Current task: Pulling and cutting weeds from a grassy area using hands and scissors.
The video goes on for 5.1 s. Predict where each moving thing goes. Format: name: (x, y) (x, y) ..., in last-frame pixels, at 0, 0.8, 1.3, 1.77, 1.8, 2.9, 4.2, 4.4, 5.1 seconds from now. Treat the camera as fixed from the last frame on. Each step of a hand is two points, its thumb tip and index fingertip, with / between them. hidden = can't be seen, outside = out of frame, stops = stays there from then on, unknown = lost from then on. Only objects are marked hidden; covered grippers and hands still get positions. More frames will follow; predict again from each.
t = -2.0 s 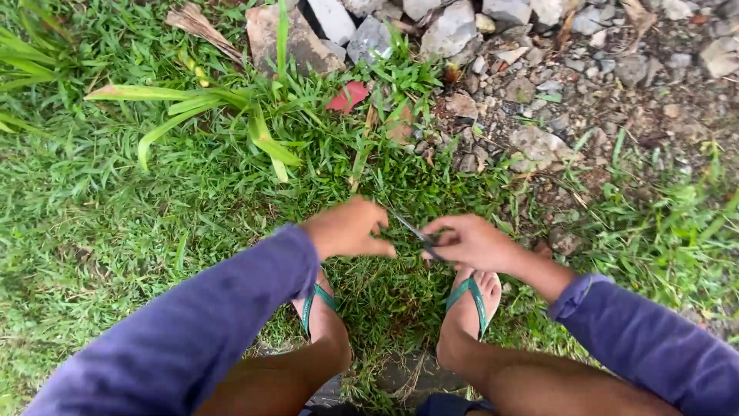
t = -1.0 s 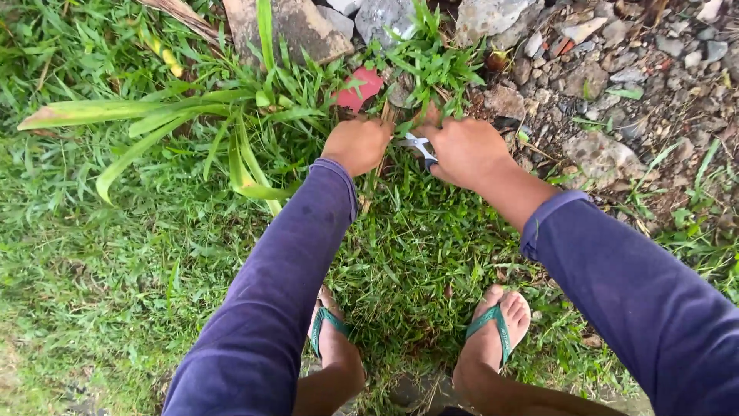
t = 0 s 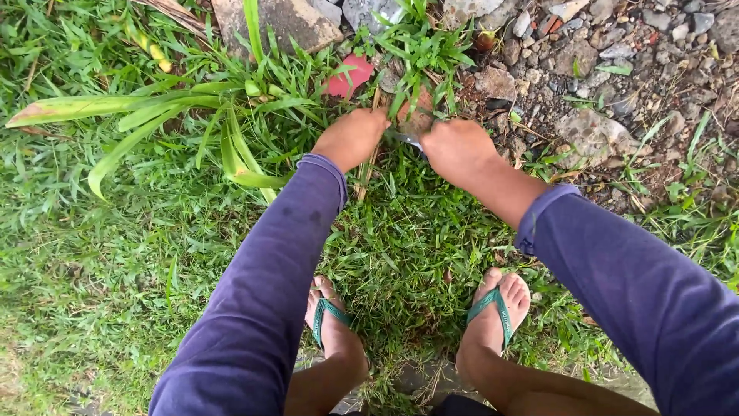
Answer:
scissors with dark handles: (410, 140) (427, 154) (358, 135) (388, 134) (381, 132) (492, 312) (491, 181) (540, 202) (688, 197)
tuft of grass blades: hidden hidden hidden (296, 81) (298, 81) hidden (302, 166) (382, 234) hidden
left hand: (381, 124)/(381, 123) (350, 143)/(358, 131) (339, 124)/(339, 112) (298, 101)/(296, 95) (299, 103)/(297, 98) (504, 273)/(555, 218) (287, 219)/(319, 214) (367, 264)/(359, 263) (496, 52)/outside
right hand: (440, 155)/(442, 152) (450, 179)/(449, 154) (390, 146)/(390, 153) (409, 160)/(406, 131) (402, 158)/(403, 131) (492, 326)/(483, 303) (502, 203)/(488, 179) (545, 223)/(537, 196) (666, 226)/(673, 198)

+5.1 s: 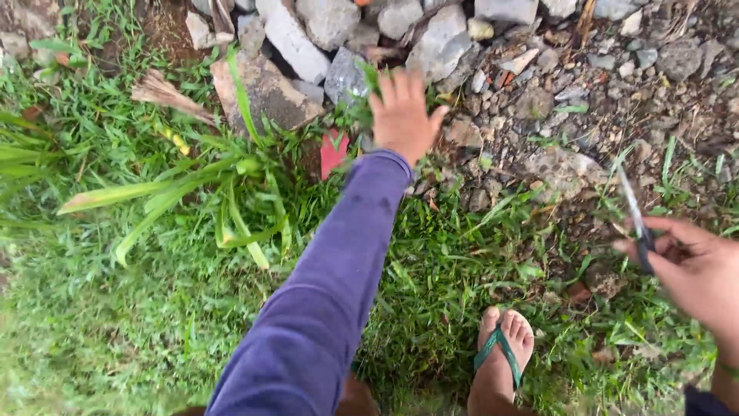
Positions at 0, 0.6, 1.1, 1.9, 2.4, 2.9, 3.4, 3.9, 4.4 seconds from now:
scissors with dark handles: (640, 226) (607, 243) (584, 215) (634, 226) (599, 240) (582, 239) (581, 247) (591, 252) (578, 244)
flat blue-grey stone: (346, 79) (346, 79) (346, 79) (346, 79) (346, 79) (356, 74) (328, 69) (317, 77) (301, 52)
leafy green weed clump: (385, 110) (383, 104) (419, 165) hidden hidden hidden hidden hidden hidden
left hand: (444, 116)/(411, 77) (386, 127)/(386, 129) (427, 213)/(422, 229) (379, 121)/(383, 89) (371, 120)/(365, 115) (373, 96)/(344, 60) (327, 93)/(318, 67) (302, 102)/(296, 72) (382, 94)/(381, 86)
right hand: (625, 256)/(627, 228) (605, 271)/(607, 242) (580, 237)/(584, 216) (622, 254)/(626, 225) (603, 263)/(603, 235) (585, 266)/(582, 237) (585, 275)/(581, 248) (597, 276)/(593, 249) (583, 269)/(578, 242)

